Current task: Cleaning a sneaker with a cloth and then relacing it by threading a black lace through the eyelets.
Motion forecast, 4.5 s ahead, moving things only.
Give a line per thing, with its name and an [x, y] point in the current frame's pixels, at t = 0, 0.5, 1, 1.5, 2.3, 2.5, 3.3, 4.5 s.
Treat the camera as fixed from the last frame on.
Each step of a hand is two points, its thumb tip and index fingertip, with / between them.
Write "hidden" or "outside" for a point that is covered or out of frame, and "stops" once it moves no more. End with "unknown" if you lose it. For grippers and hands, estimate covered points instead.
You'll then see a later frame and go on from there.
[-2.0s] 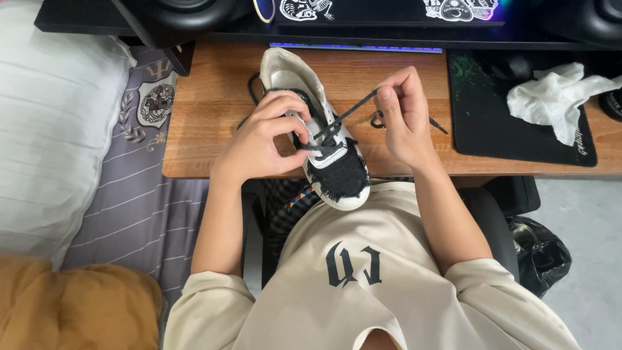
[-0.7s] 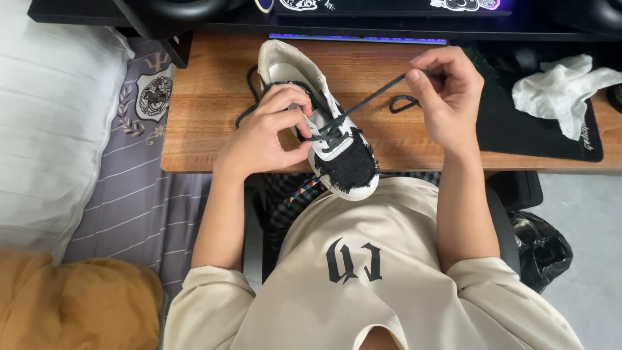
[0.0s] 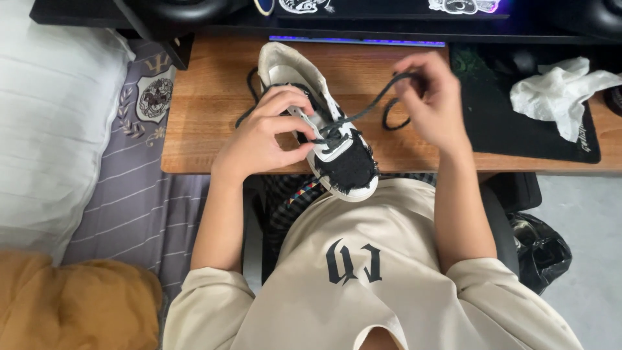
black shoelace: [345, 121] [346, 118] [352, 122] [352, 122] [353, 143] [362, 153] [371, 146] [368, 131]
left hand: [315, 142]/[310, 142] [310, 138]/[305, 140] [322, 142]/[316, 136] [320, 142]/[315, 141] [292, 115]/[303, 121] [354, 153]/[359, 130] [363, 153]/[364, 146] [332, 127]/[316, 127]
right hand: [398, 83]/[393, 73] [397, 84]/[391, 74] [503, 47]/[494, 49] [498, 50]/[499, 59] [576, 65]/[492, 81] [524, 109]/[438, 107] [350, 168]/[352, 106] [347, 102]/[348, 91]

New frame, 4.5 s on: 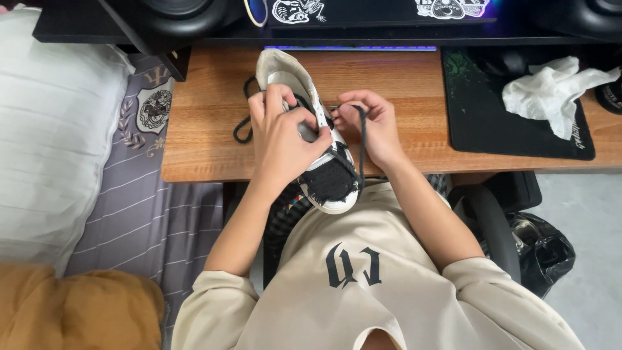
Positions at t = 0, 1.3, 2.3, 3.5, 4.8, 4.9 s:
black shoelace: [362, 136] [356, 136] [346, 132] [324, 149] [318, 147] [318, 148]
left hand: [325, 133]/[310, 134] [320, 126]/[307, 132] [318, 115]/[306, 123] [300, 111]/[293, 116] [283, 101]/[267, 85] [305, 118]/[298, 99]
right hand: [340, 108]/[340, 98] [335, 114]/[334, 107] [329, 110]/[329, 108] [330, 113]/[308, 108] [321, 109]/[324, 113] [322, 107]/[325, 113]

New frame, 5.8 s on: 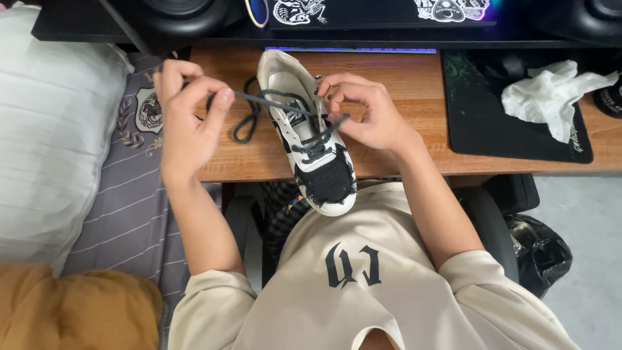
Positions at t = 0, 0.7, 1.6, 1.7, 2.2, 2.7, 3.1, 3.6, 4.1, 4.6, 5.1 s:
black shoelace: [306, 115] [321, 128] [315, 127] [315, 127] [316, 127] [315, 127] [303, 127] [324, 114] [327, 124] [305, 152] [308, 117]
left hand: [225, 87]/[224, 95] [311, 113]/[308, 108] [282, 94]/[280, 98] [280, 91]/[275, 95] [270, 93]/[264, 96] [269, 86]/[264, 88] [286, 116]/[273, 118] [266, 99]/[258, 104] [272, 100]/[262, 110] [281, 164]/[278, 150] [191, 108]/[200, 106]
right hand: [337, 116]/[336, 118] [327, 114]/[331, 109] [334, 118]/[329, 116] [333, 117]/[327, 116] [332, 117]/[327, 114] [333, 121]/[322, 109] [303, 145]/[314, 139] [510, 25]/[494, 40] [390, 78]/[390, 71] [335, 149]/[336, 151] [390, 103]/[396, 133]

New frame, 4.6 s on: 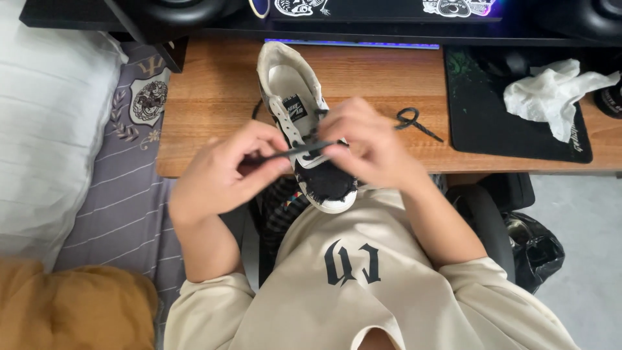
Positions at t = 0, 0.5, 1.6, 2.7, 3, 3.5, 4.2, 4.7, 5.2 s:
black shoelace: [306, 148] [309, 112] [314, 231] [255, 186] [270, 140] [278, 149] [280, 148] [280, 148] [284, 142]
left hand: [281, 160]/[278, 145] [187, 101]/[196, 98] [214, 233]/[245, 267] [205, 95]/[225, 89] [259, 111]/[265, 109] [282, 135]/[272, 134] [288, 136]/[273, 138] [289, 136]/[276, 137] [285, 135]/[279, 137]
right hand: [337, 146]/[338, 147] [393, 99]/[398, 130] [295, 142]/[301, 138] [290, 130]/[296, 132] [284, 127]/[293, 126] [287, 126]/[291, 125] [288, 126]/[291, 125] [290, 125]/[292, 125] [299, 129]/[292, 120]

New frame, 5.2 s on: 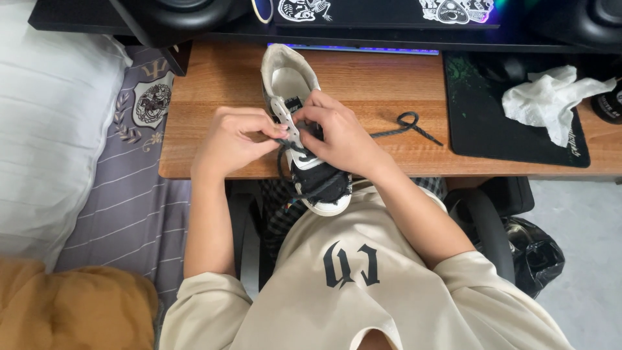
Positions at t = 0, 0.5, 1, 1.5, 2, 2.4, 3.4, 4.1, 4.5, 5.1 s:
black shoelace: [287, 146] [291, 146] [311, 114] [313, 143] [305, 148] [309, 112] [318, 111] [321, 110] [321, 110] [342, 128]
left hand: [287, 139]/[282, 140] [293, 119]/[299, 123] [275, 113]/[283, 130] [270, 113]/[280, 128] [271, 113]/[282, 126] [286, 118]/[285, 123] [290, 135]/[286, 132] [291, 138]/[290, 131] [291, 135]/[288, 134] [330, 156]/[337, 114]
right hand: [301, 133]/[295, 124] [301, 124]/[303, 121] [395, 66]/[393, 74] [394, 75]/[392, 60] [301, 119]/[307, 117] [352, 75]/[353, 77] [435, 43]/[430, 50] [447, 42]/[441, 49] [453, 42]/[446, 49] [412, 125]/[433, 118]

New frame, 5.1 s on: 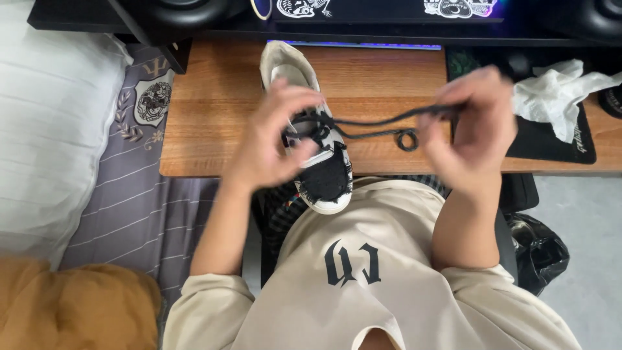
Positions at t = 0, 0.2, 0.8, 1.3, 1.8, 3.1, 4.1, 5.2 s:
black shoelace: [340, 122] [389, 152] [351, 134] [387, 130] [351, 121] [341, 123] [315, 135] [314, 105]
left hand: [329, 151]/[335, 107] [367, 179]/[361, 176] [292, 84]/[306, 84] [311, 101]/[318, 106] [305, 98]/[316, 75] [312, 96]/[309, 92] [205, 54]/[211, 56] [243, 76]/[234, 83]
right hand: [412, 118]/[434, 111] [421, 105]/[428, 116] [491, 44]/[428, 93] [355, 91]/[351, 78] [329, 87]/[332, 79] [316, 93]/[322, 81] [325, 89]/[325, 91] [333, 90]/[335, 91]

